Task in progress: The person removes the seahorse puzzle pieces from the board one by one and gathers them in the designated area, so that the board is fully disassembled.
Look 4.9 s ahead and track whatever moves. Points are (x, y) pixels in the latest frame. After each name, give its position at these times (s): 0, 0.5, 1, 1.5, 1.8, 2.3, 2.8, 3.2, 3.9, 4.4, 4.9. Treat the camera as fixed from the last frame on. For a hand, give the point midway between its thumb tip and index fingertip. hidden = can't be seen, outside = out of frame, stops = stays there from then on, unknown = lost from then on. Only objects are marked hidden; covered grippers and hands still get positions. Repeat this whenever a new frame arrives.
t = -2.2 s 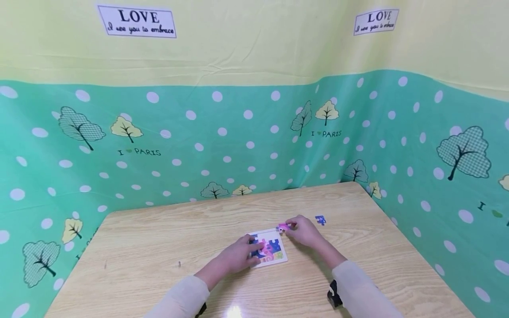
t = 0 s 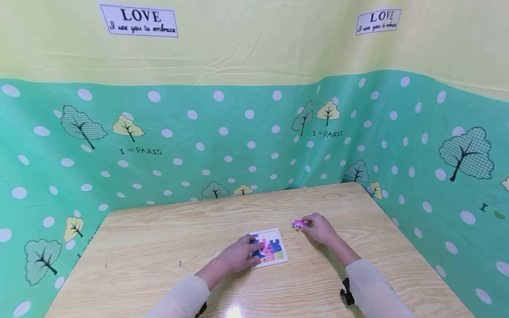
pink seahorse-head puzzle piece: (299, 225) (302, 224) (307, 225) (311, 224) (311, 223) (308, 224) stops
right hand: (301, 227) (304, 226) (308, 227) (312, 226) (313, 225) (310, 225) (308, 223) (308, 223) (308, 224) (303, 223) (283, 228)

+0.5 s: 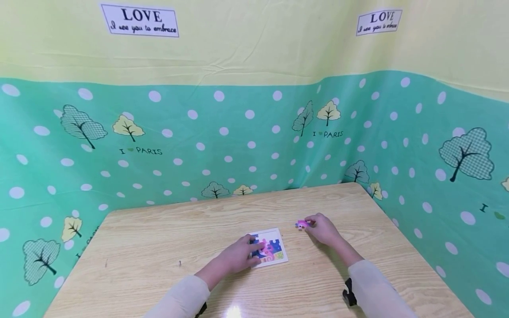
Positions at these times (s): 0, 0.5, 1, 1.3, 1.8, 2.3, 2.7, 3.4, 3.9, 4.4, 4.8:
right hand: (304, 226) (308, 227) (312, 226) (313, 225) (310, 225) (308, 223) (308, 223) (308, 224) (303, 223) (283, 229) (269, 235)

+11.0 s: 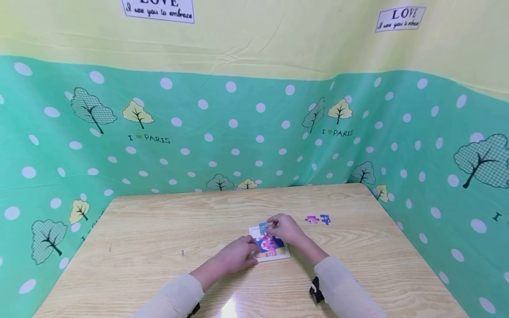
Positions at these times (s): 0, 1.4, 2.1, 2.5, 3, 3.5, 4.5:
blue-green corner puzzle piece: (264, 228) (281, 225) (286, 225) (289, 225) (292, 225) (297, 224) (299, 223)
right hand: (264, 229) (281, 226) (286, 226) (288, 227) (292, 226) (298, 225) (300, 223)

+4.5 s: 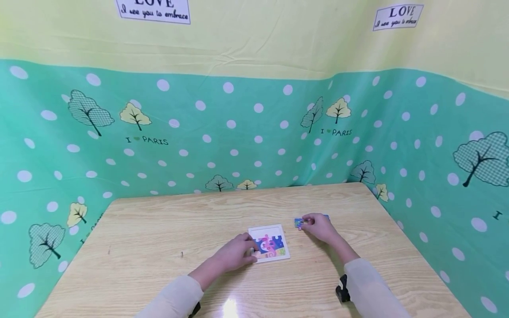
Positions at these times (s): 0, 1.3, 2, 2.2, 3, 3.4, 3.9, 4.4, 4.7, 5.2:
right hand: (300, 224) (299, 221) (301, 220) (301, 221) (302, 221) (301, 221) (302, 220) (298, 222) (296, 224) (290, 229)

